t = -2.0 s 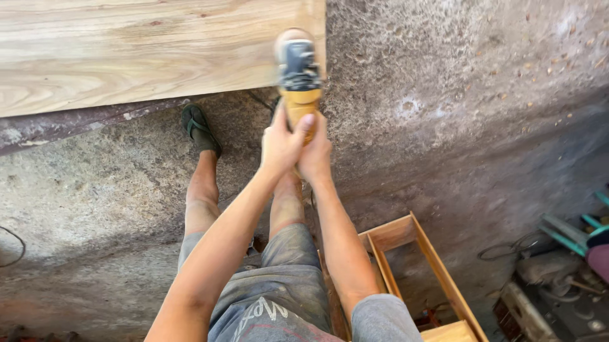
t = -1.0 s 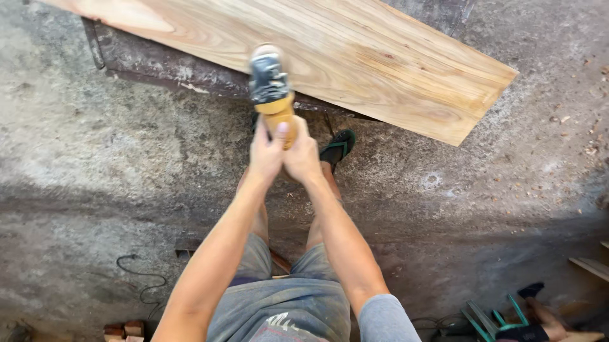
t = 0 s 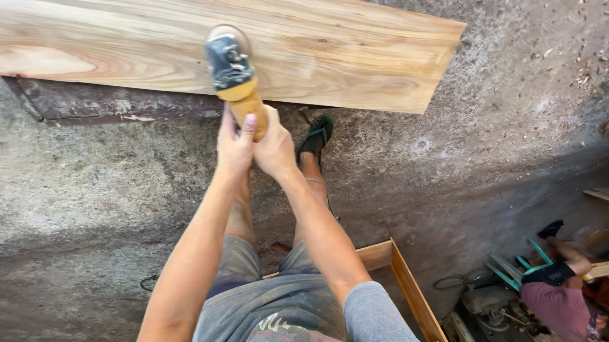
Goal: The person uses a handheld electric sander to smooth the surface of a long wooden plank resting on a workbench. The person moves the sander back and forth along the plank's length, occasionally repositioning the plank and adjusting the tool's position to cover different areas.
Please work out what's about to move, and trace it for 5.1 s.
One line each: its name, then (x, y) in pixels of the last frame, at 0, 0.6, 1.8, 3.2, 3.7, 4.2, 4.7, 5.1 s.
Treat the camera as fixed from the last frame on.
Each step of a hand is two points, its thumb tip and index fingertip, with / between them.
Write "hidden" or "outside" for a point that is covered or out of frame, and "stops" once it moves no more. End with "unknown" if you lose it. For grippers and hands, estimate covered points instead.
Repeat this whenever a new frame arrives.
yellow and black electric sander: (237, 89) (384, 114) (402, 117) (401, 119) (384, 129) (339, 118) (411, 124) (394, 124)
left hand: (258, 117)/(243, 94) (389, 138)/(362, 111) (418, 134)/(391, 105) (405, 143)/(381, 114) (397, 153)/(371, 124) (357, 141)/(335, 119) (413, 148)/(388, 120) (401, 149)/(376, 122)
right hand: (247, 129)/(265, 107) (364, 140)/(378, 131) (388, 138)/(401, 126) (381, 146)/(391, 136) (370, 156)/(380, 147) (336, 147)/(346, 133) (393, 148)/(400, 141) (377, 152)/(387, 142)

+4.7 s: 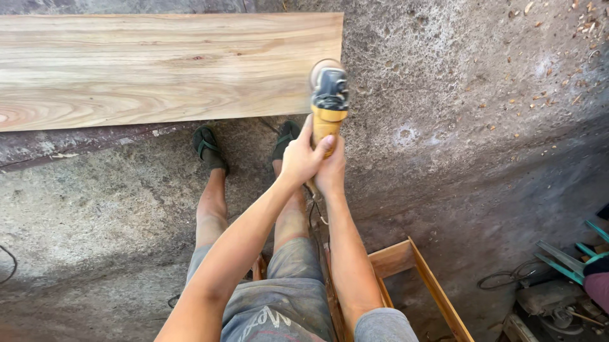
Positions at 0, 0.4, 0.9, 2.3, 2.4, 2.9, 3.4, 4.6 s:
yellow and black electric sander: (329, 113) (310, 116) (202, 120) (293, 97) (266, 96) (48, 122) (207, 100) (324, 84)
left hand: (330, 138)/(307, 112) (315, 142)/(292, 118) (208, 142)/(193, 123) (288, 126)/(270, 96) (264, 126)/(246, 98) (71, 138)/(81, 123) (216, 123)/(204, 103) (324, 108)/(305, 83)
right hand: (313, 142)/(326, 132) (299, 149)/(314, 136) (205, 151)/(219, 132) (277, 125)/(284, 118) (256, 127)/(266, 120) (88, 159)/(98, 129) (215, 137)/(233, 117) (309, 115)/(318, 106)

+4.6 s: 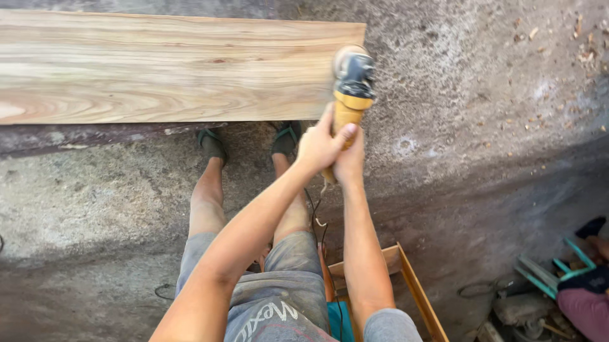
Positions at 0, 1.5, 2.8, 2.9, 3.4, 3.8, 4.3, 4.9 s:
yellow and black electric sander: (352, 101) (191, 98) (358, 107) (365, 109) (356, 125) (351, 129) (251, 112) (32, 85)
left hand: (353, 124)/(333, 97) (191, 123)/(179, 104) (360, 133)/(339, 107) (364, 134)/(343, 107) (357, 149)/(338, 123) (354, 149)/(332, 124) (254, 135)/(237, 115) (40, 105)/(48, 89)
right hand: (335, 128)/(342, 119) (182, 136)/(205, 118) (339, 136)/(350, 130) (342, 137)/(353, 131) (335, 151)/(345, 145) (333, 152)/(342, 144) (246, 143)/(260, 132) (60, 121)/(76, 101)

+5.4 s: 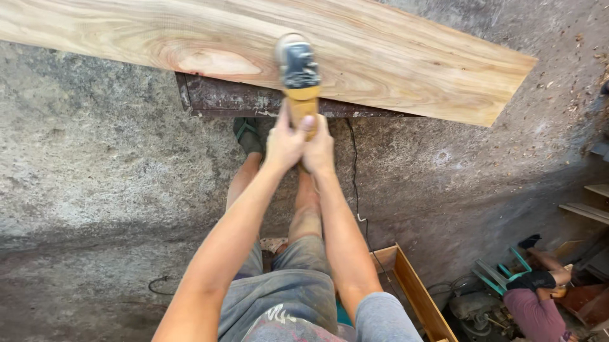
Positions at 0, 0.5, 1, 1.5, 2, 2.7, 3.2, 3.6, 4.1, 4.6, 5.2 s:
yellow and black electric sander: (302, 91) (327, 113) (423, 149) (410, 147) (437, 141) (302, 83) (179, 29) (360, 56) (389, 65) (446, 94) (304, 51)
left hand: (310, 118)/(286, 98) (351, 137)/(332, 119) (429, 169)/(406, 144) (423, 168)/(404, 146) (445, 164)/(428, 139) (311, 108)/(289, 88) (198, 59)/(190, 44) (369, 80)/(345, 59) (408, 89)/(384, 72) (445, 113)/(421, 89) (315, 77)/(286, 59)
right hand: (295, 130)/(306, 120) (335, 147)/(341, 137) (410, 169)/(413, 165) (404, 170)/(409, 163) (419, 161)/(417, 159) (294, 118)/(307, 107) (191, 76)/(212, 65) (349, 88)/(356, 86) (383, 98)/(388, 95) (433, 110)/(423, 106) (298, 90)/(309, 84)

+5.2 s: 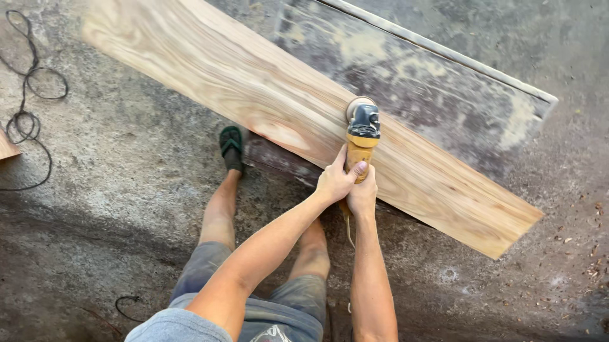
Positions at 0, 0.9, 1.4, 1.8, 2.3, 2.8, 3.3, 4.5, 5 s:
yellow and black electric sander: (362, 142) (156, 9) (273, 63) (272, 82) (341, 196) (333, 206) (366, 293) outside outside
left hand: (365, 164)/(345, 142) (163, 28)/(172, 27) (266, 80)/(259, 65) (275, 104)/(267, 81) (290, 256)/(310, 224) (273, 239)/(301, 223) (327, 265)/(347, 268) outside outside
right hand: (347, 169)/(358, 167) (165, 49)/(188, 46) (252, 90)/(269, 90) (258, 112)/(278, 106) (315, 215)/(327, 204) (309, 223)/(324, 215) (337, 297)/(349, 287) outside outside

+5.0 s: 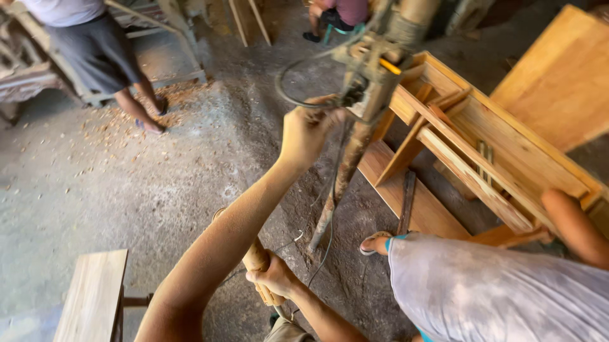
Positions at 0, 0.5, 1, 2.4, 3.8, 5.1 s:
yellow and black electric sander: (254, 256) (164, 262) outside outside outside outside
long light wooden plank: (91, 304) (91, 304) (91, 304) outside outside outside
left hand: (340, 116)/(335, 114) (147, 328)/(151, 305) outside outside outside outside
right hand: (247, 277)/(252, 260) (156, 298)/(159, 282) outside outside outside outside

